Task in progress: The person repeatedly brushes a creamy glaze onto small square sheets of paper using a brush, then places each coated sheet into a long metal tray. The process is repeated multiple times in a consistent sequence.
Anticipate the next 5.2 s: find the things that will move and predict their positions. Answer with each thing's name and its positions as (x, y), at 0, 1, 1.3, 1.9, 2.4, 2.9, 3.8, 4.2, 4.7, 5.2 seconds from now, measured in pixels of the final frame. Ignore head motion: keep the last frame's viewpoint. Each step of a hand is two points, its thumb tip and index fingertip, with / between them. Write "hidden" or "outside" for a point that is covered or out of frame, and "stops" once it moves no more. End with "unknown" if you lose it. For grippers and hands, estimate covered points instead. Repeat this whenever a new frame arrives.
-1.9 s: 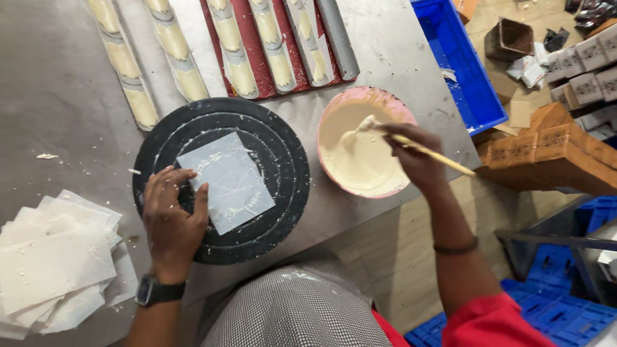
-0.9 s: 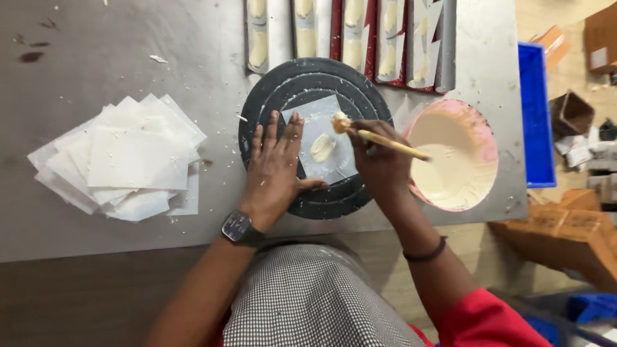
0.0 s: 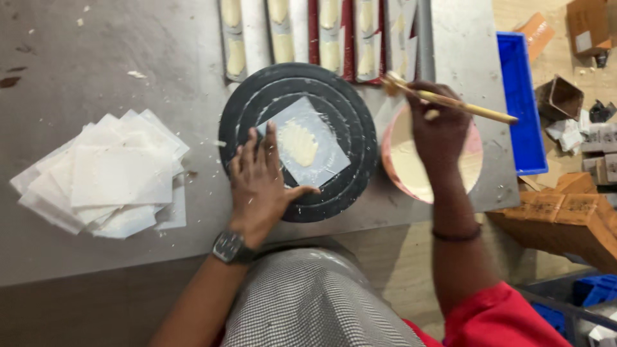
wooden-handled brush: (449, 102) (465, 144) (342, 115) (339, 132) (343, 147) (419, 132) (483, 159) (334, 140) (354, 130) (356, 147)
left hand: (317, 194)/(264, 123) (301, 175)/(268, 105) (313, 177)/(269, 107) (318, 180)/(271, 110) (315, 181)/(271, 109) (309, 189)/(263, 123) (296, 187)/(265, 113) (309, 185)/(264, 116) stops
right hand: (406, 101)/(411, 97) (440, 140)/(431, 133) (311, 128)/(315, 122) (319, 128)/(320, 123) (327, 140)/(329, 136) (382, 131)/(377, 123) (468, 151)/(460, 145) (308, 146)/(311, 138) (315, 136)/(318, 133) (324, 143)/(329, 138)

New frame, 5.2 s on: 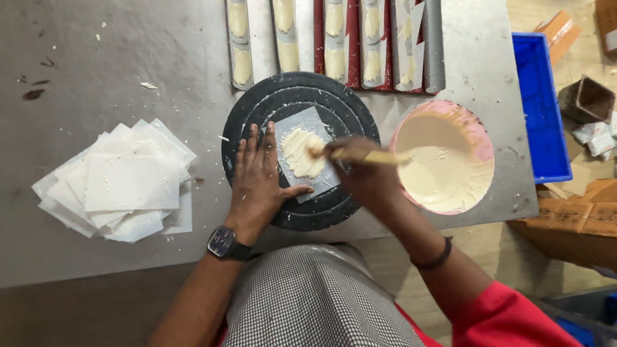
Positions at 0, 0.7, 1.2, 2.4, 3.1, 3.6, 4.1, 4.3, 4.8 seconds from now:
wooden-handled brush: (359, 155) (486, 159) (528, 184) (346, 114) (351, 151) (397, 141) (475, 131) (529, 171) (489, 157)
square paper sheet: (305, 154) (307, 154) (304, 147) (307, 144) (305, 144) (302, 147) (280, 147) (278, 148) (293, 146)
black round turntable: (302, 151) (296, 152) (291, 153) (301, 153) (300, 153) (294, 155) (278, 153) (277, 150) (290, 149)
left hand: (312, 192)/(267, 124) (298, 202)/(260, 139) (294, 188)/(269, 123) (315, 191)/(272, 119) (309, 192)/(271, 117) (296, 185)/(267, 111) (255, 131)/(246, 109) (255, 129)/(246, 106) (271, 125)/(262, 104)
right hand: (327, 151)/(332, 146) (441, 153)/(441, 149) (499, 164)/(500, 156) (315, 131)/(314, 127) (333, 146)/(336, 142) (358, 132)/(352, 125) (469, 134)/(460, 136) (528, 159)/(516, 170) (496, 143)/(497, 153)

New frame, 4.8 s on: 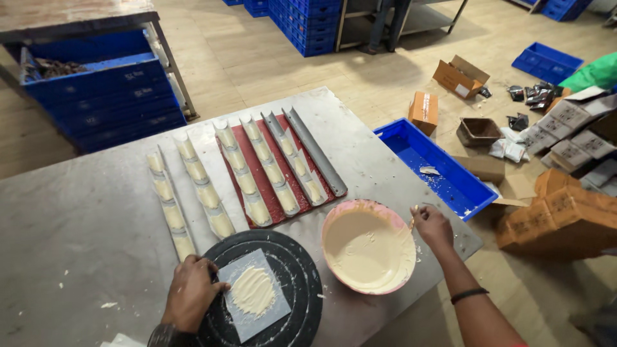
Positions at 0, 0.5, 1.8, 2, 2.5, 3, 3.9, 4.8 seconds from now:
square paper sheet: (254, 294) (256, 292) (212, 311) (224, 321) (244, 310) (292, 223) (274, 125) (276, 126)
left hand: (227, 286)/(214, 272) (230, 287)/(220, 273) (220, 336)/(224, 313) (225, 335)/(238, 308) (219, 324)/(248, 300) (243, 288)/(238, 281) outside outside
right hand: (409, 208)/(417, 213) (295, 320)/(300, 315) outside (256, 343)/(262, 319) outside/(264, 319) (314, 228)/(313, 227) (273, 117)/(276, 117) (279, 321)/(273, 306)

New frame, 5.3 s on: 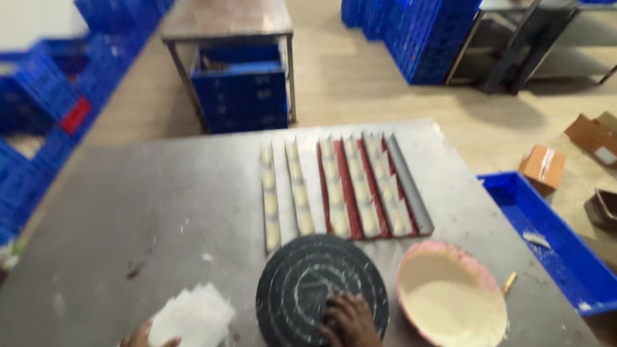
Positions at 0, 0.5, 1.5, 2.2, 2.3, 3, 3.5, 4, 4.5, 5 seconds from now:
wooden-handled brush: (508, 284) (508, 284) hidden (580, 268) (599, 271) (475, 279) (499, 310) (459, 275) (351, 300) (381, 252)
square paper sheet: (183, 323) (249, 299) (322, 282) (324, 282) (326, 284) (315, 300) (304, 300) (324, 298) (331, 296) (332, 292)
black round turntable: (321, 297) (321, 297) (319, 283) (321, 282) (323, 284) (315, 303) (314, 303) (318, 303) (325, 300) (325, 292)
left hand: (180, 322)/(159, 301) (236, 281)/(241, 271) (332, 287)/(311, 256) (330, 282)/(311, 256) (329, 284)/(311, 259) (304, 301)/(298, 279) (298, 299)/(292, 281) (322, 330)/(297, 272) (334, 336)/(306, 274) (315, 311)/(305, 274)
right hand: (321, 326)/(327, 311) (313, 314)/(315, 290) (463, 254)/(483, 249) (537, 260)/(535, 272) (567, 249)/(558, 256) (446, 288)/(447, 285) (460, 295)/(456, 286) (427, 280)/(422, 276) (339, 289)/(337, 286) (354, 258)/(354, 251)

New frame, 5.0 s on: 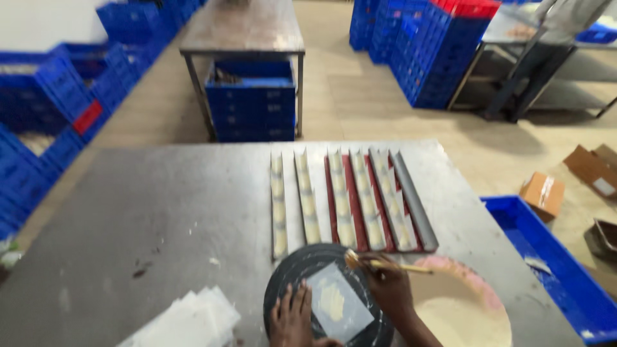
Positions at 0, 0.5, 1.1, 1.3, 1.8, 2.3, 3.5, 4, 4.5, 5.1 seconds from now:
wooden-handled brush: (389, 265) (497, 304) (483, 315) (447, 316) (512, 344) (477, 295) (347, 310) (455, 285) (525, 345) (384, 293)
square paper sheet: (336, 304) (327, 294) (321, 295) (320, 297) (311, 293) (318, 303) (330, 301) (328, 304) (333, 309) (337, 305)
black round turntable: (330, 304) (327, 297) (323, 298) (321, 300) (316, 296) (320, 314) (331, 308) stops
left hand: (320, 322)/(311, 284) (331, 305)/(311, 260) (319, 298)/(307, 258) (317, 300)/(305, 262) (313, 298)/(294, 262) (317, 326)/(293, 272) (338, 337)/(303, 284) outside/(296, 294) (328, 338)/(306, 290) outside/(308, 283)
right hand: (361, 270)/(362, 263) (455, 301)/(459, 294) (451, 312)/(454, 309) (441, 320)/(440, 317) (481, 316)/(479, 304) (460, 291)/(452, 287) (339, 294)/(340, 292) (410, 285)/(411, 280) (484, 323)/(481, 310) (352, 303)/(353, 297)

